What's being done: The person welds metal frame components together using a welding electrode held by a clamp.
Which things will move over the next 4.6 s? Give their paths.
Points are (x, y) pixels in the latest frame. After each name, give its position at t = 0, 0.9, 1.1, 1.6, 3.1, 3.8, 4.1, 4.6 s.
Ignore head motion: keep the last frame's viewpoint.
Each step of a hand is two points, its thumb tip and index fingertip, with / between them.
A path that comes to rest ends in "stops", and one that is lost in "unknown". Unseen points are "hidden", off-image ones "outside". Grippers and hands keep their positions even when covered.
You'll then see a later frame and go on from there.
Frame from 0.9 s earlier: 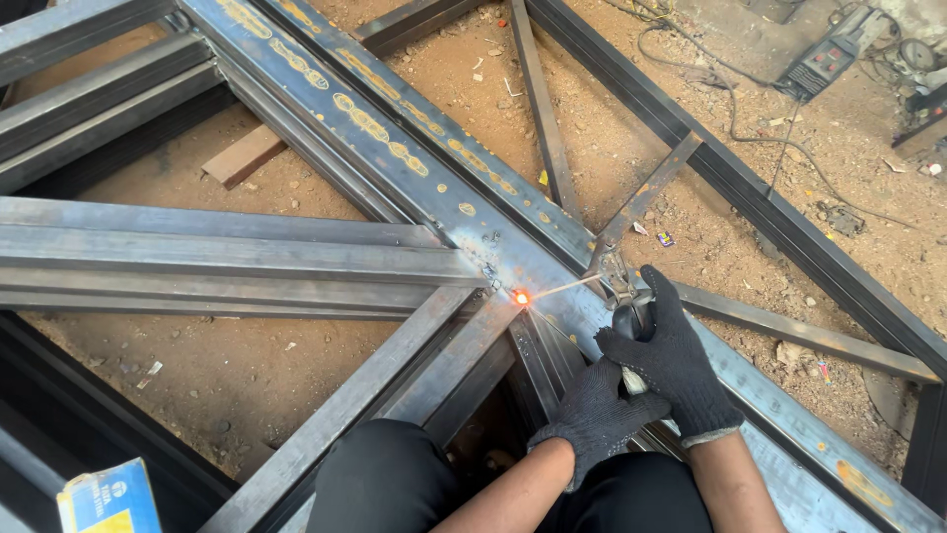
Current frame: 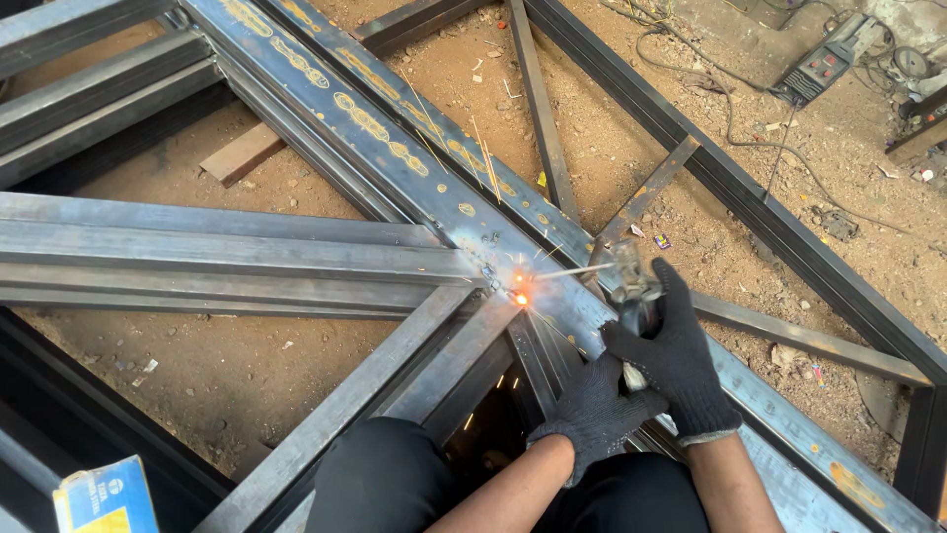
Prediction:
left hand: (671, 401)/(648, 356) (666, 406)/(650, 380) (670, 403)/(645, 363) (664, 403)/(652, 375) (669, 401)/(647, 365) (666, 403)/(643, 368) (660, 401)/(642, 370) (662, 403)/(639, 374)
right hand: (607, 334)/(655, 269) (595, 341)/(640, 271) (606, 333)/(652, 265) (596, 340)/(636, 272) (600, 338)/(638, 282) stops

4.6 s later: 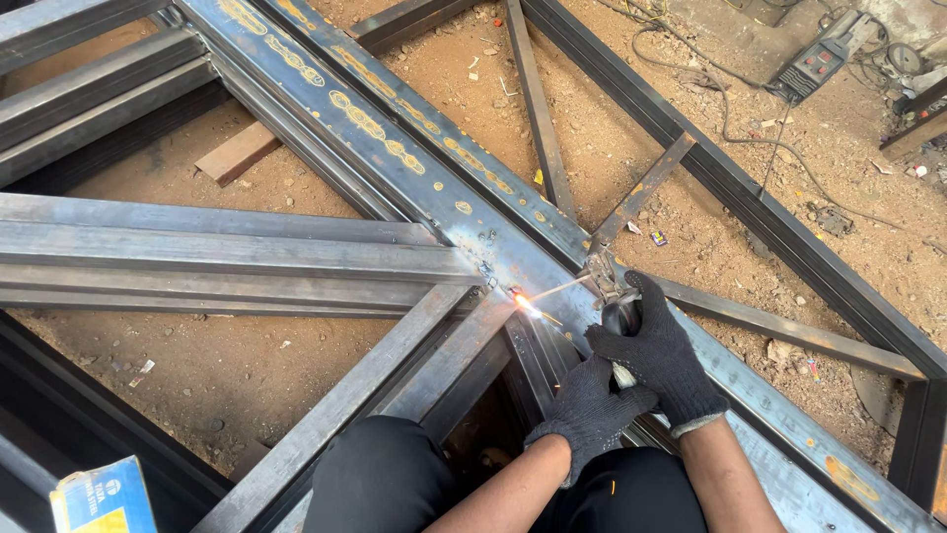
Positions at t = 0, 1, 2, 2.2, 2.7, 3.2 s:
welding electrode holder with rod: (616, 305) (647, 292) (697, 396) (680, 361) (633, 265) (623, 314)
left hand: (657, 398)/(634, 369) (658, 382)/(647, 347) (559, 351)/(558, 345) (581, 379)/(581, 365) (578, 354)/(585, 360) (588, 364)/(593, 361)
right hand: (589, 336)/(628, 278) (605, 322)/(674, 268) (663, 404)/(681, 401) (687, 384)/(721, 383) (592, 269)/(645, 270) (598, 324)/(598, 332)

